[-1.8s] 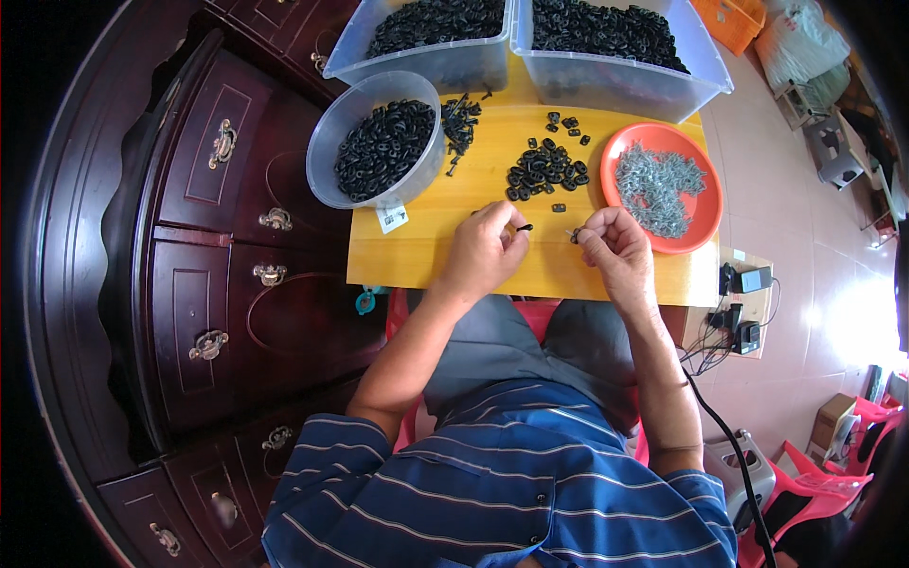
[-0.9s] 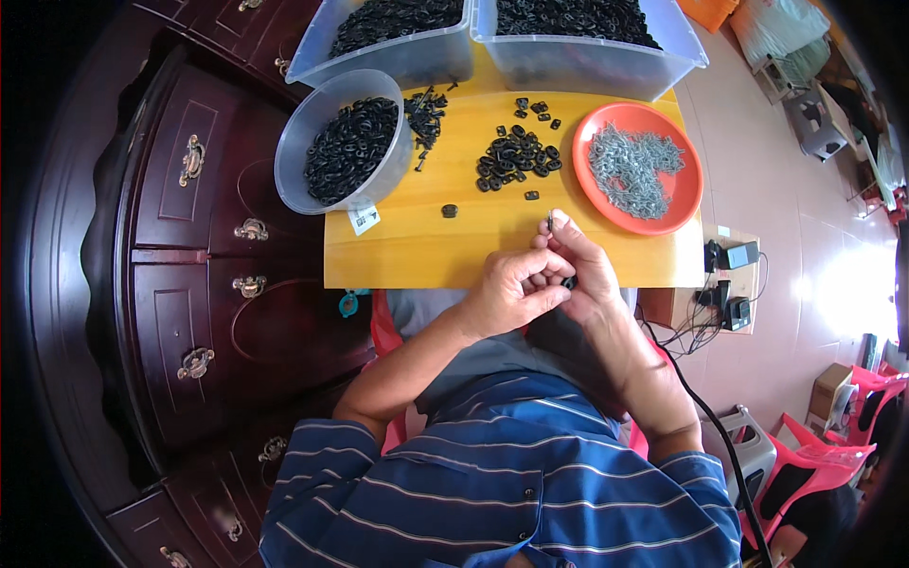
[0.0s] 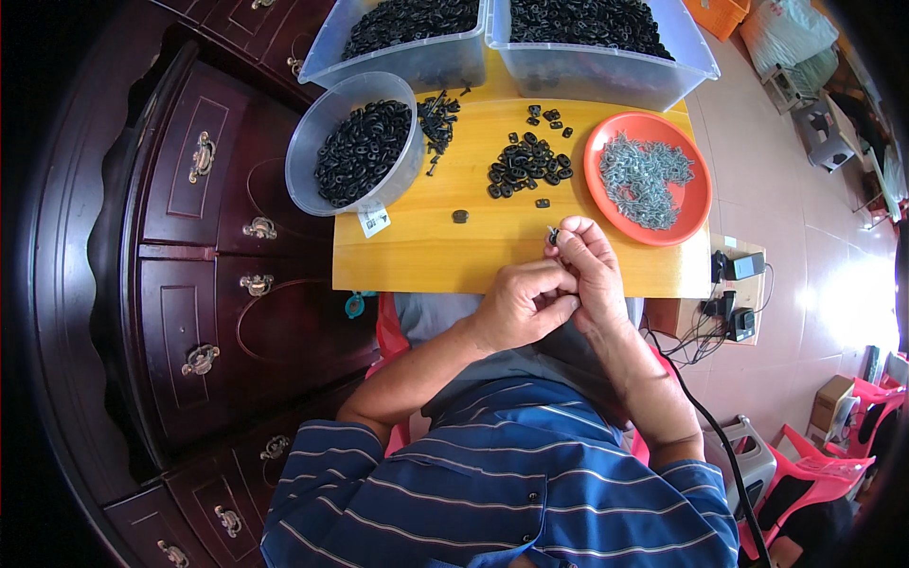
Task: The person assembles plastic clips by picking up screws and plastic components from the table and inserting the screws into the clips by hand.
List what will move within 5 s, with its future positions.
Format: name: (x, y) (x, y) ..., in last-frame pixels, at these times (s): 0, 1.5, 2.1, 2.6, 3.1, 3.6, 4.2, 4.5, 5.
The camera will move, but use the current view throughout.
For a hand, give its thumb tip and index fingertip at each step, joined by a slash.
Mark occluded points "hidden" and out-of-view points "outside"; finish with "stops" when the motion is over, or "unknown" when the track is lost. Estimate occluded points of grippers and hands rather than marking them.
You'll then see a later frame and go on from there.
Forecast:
black plastic clip with metal spring: (552, 236) (545, 245) (543, 247) (540, 246) (539, 248) (542, 249) (540, 250) (538, 249) (532, 252)
left hand: (570, 300)/(574, 292) (532, 246)/(541, 229) (535, 245)/(546, 230) (550, 265)/(552, 226) (541, 257)/(546, 228) (550, 264)/(549, 229) (548, 262)/(546, 232) (545, 261)/(543, 232) (545, 263)/(539, 240)
right hand: (561, 234)/(563, 227) (554, 243)/(554, 235) (552, 245)/(553, 238) (556, 242)/(559, 235) (552, 243)/(556, 237) (552, 241)/(557, 241) (556, 241)/(556, 241) (553, 241)/(556, 243) (547, 247)/(555, 247)

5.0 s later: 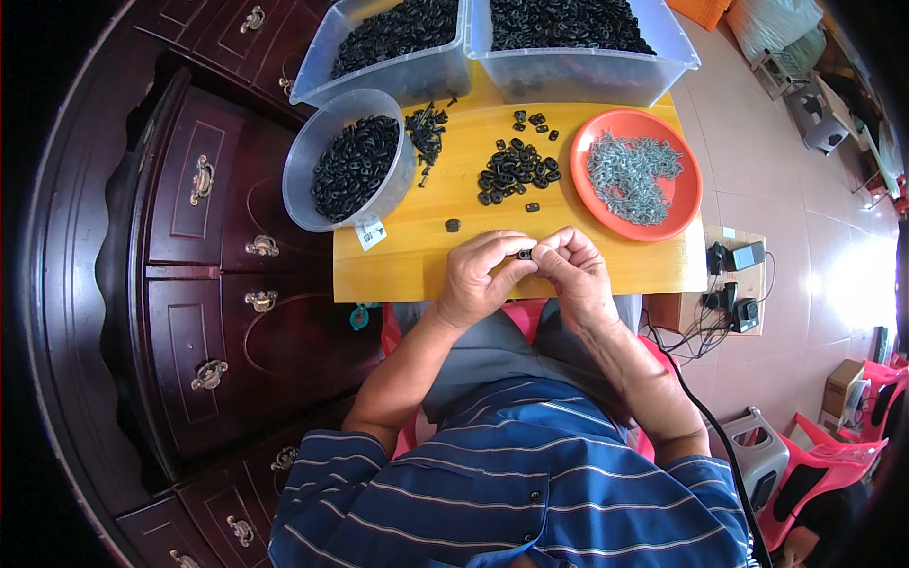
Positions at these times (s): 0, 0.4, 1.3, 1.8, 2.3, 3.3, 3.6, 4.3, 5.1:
black plastic clip with metal spring: (524, 256) (519, 260) (462, 242) (434, 233) stops
left hand: (537, 266)/(531, 243) (526, 272)/(526, 249) (466, 230)/(462, 208) (530, 216)/(526, 212) (546, 221)/(554, 215) (613, 204)/(605, 198) (614, 194)/(608, 190) (546, 204)/(542, 204) (536, 215)/(537, 208)
right hand: (540, 249)/(547, 249) (531, 256)/(536, 256) (519, 286)/(518, 276) (528, 261)/(531, 256) (566, 220)/(551, 226) (504, 287)/(511, 285) (507, 285)/(513, 281) (536, 249)/(535, 241) (526, 272)/(527, 265)

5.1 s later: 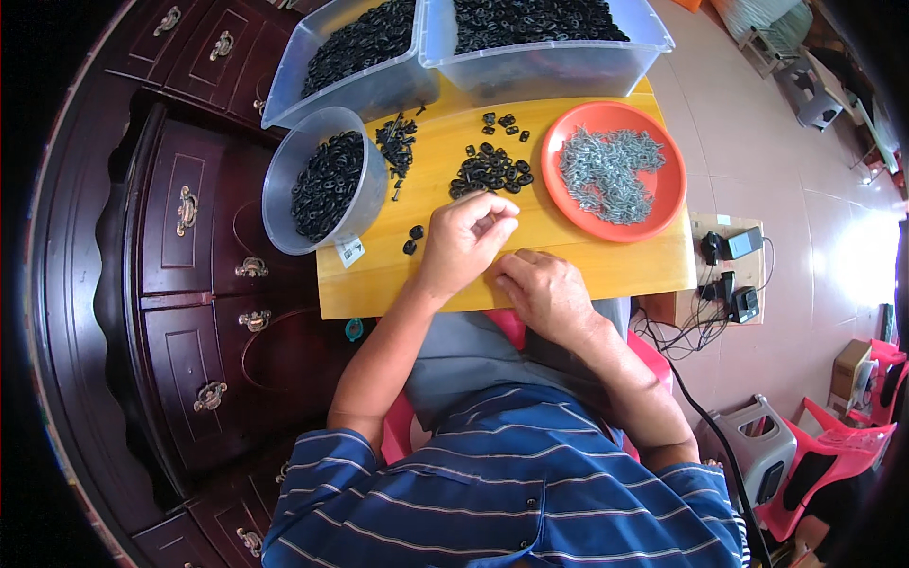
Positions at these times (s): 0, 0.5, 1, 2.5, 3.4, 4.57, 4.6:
left hand: (512, 221)/(512, 214) (436, 230)/(443, 230) (368, 250)/(373, 241) (364, 263)/(356, 241) (382, 238)/(375, 240) (396, 262)/(394, 262) (401, 262)/(400, 261)
right hand: (505, 280)/(507, 272) (530, 255)/(532, 249) (516, 273)/(516, 268) (505, 287)/(505, 281) (504, 288)/(502, 277) (497, 279)/(502, 269) (497, 277)/(502, 268)

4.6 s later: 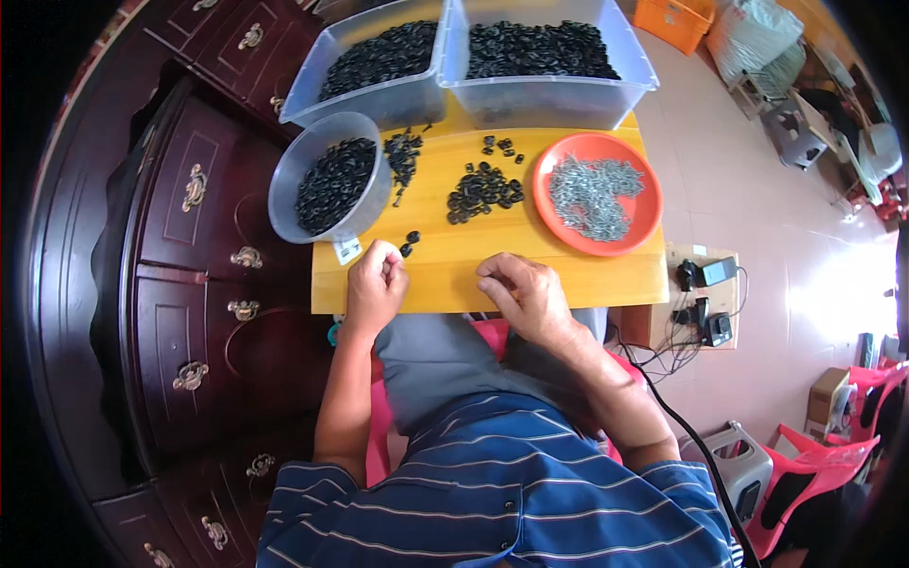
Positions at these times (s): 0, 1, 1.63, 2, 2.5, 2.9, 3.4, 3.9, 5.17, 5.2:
small metal spring: hidden (488, 266) (490, 267) (495, 270) (498, 265) (505, 258) (503, 262) (508, 251) stops
black plastic clip half: hidden hidden hidden hidden hidden (458, 224) (453, 239) (489, 263) stops
left hand: (395, 265)/(394, 264) (485, 270)/(484, 250) (484, 271)/(484, 249) (485, 272)/(487, 253) (473, 267)/(474, 239) (456, 242)/(454, 217) (453, 242)/(454, 232) (490, 266)/(483, 259) (495, 264)/(491, 253) (495, 265)/(492, 254)
right hand: (485, 282)/(490, 274) (507, 266)/(503, 258) (503, 270)/(501, 263) (503, 271)/(504, 265) (505, 267)/(510, 263) (514, 258)/(518, 251) (510, 262)/(515, 254) (518, 252)/(521, 244) stops

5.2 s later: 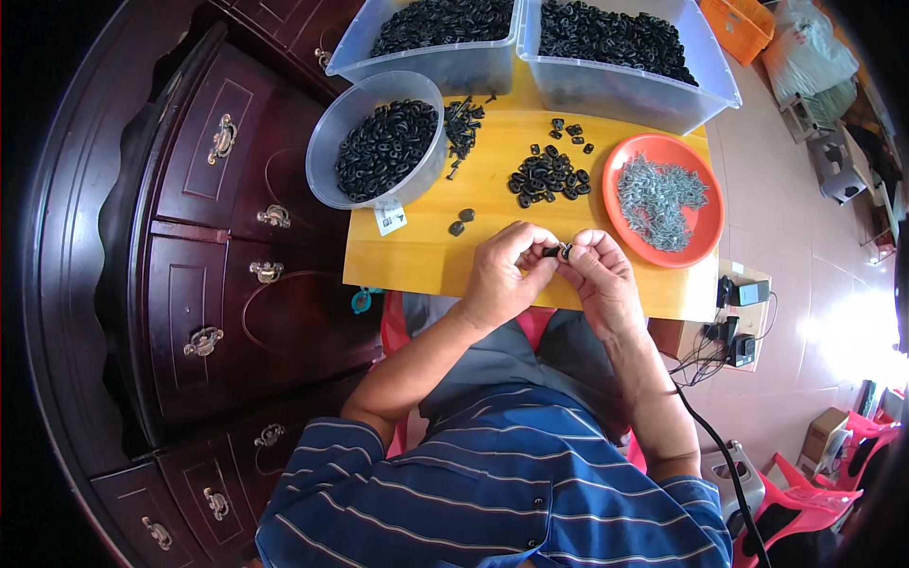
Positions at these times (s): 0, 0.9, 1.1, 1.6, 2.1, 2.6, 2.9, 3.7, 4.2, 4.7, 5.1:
black plastic clip base: (565, 251) (581, 242) (583, 242) (565, 256) (560, 260) (554, 261) (551, 266) (551, 263) (547, 262) (546, 261) (510, 240)
left hand: (552, 258)/(551, 246) (568, 282)/(571, 272) (554, 271)/(563, 254) (539, 253)/(541, 238) (548, 265)/(545, 244) (551, 274)/(555, 251) (551, 280)/(558, 256) (554, 270)/(558, 244) (553, 273)/(557, 247) (553, 270)/(558, 249) (515, 250)/(516, 226)
right hand: (576, 249)/(581, 240) (591, 245)/(591, 245) (593, 243)/(592, 240) (572, 257)/(577, 246) (565, 261)/(572, 250) (562, 265)/(566, 254) (558, 269)/(552, 260) (567, 253)/(556, 260) stops

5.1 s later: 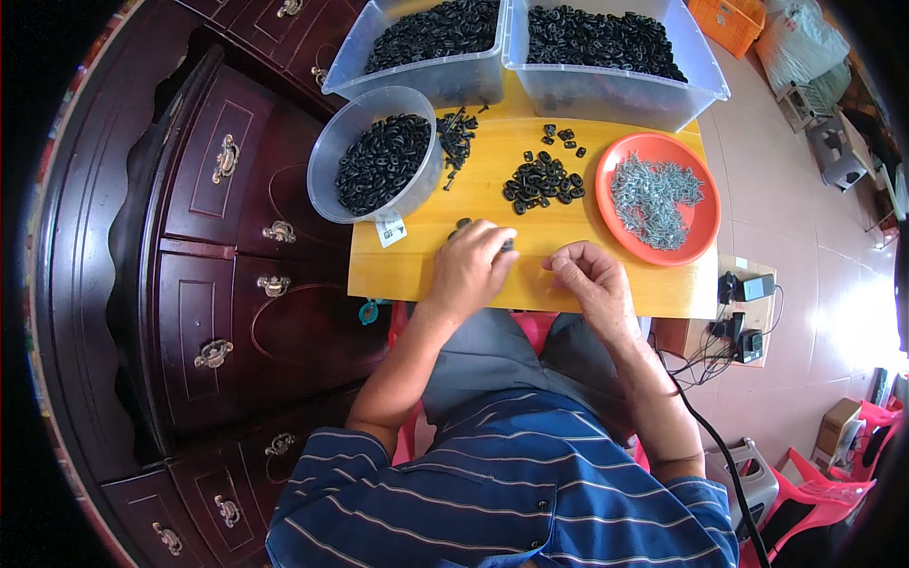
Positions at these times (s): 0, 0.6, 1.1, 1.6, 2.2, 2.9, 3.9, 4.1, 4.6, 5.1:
black plastic clip base: (507, 246) hidden hidden (483, 222) stops
black plastic clip base: hidden hidden hidden (562, 243) hidden hidden (554, 269) stops
small metal spring: hidden hidden hidden hidden hidden (640, 187) hidden hidden (548, 266) (549, 265)
left hand: (513, 256)/(513, 232) (539, 232)/(536, 212) (534, 229)/(531, 226) (559, 231)/(559, 242) (628, 189)/(628, 178) (632, 186)/(632, 183) (546, 254)/(546, 251) (546, 262)/(544, 258) (541, 270)/(536, 270) (540, 268)/(542, 265)
right hand: (558, 259)/(552, 265) (550, 269)/(550, 268) (548, 268)/(547, 266) (563, 246)/(567, 241) (552, 266)/(548, 259) (553, 266)/(550, 256) (557, 260)/(552, 266) (557, 261)/(554, 269) stops

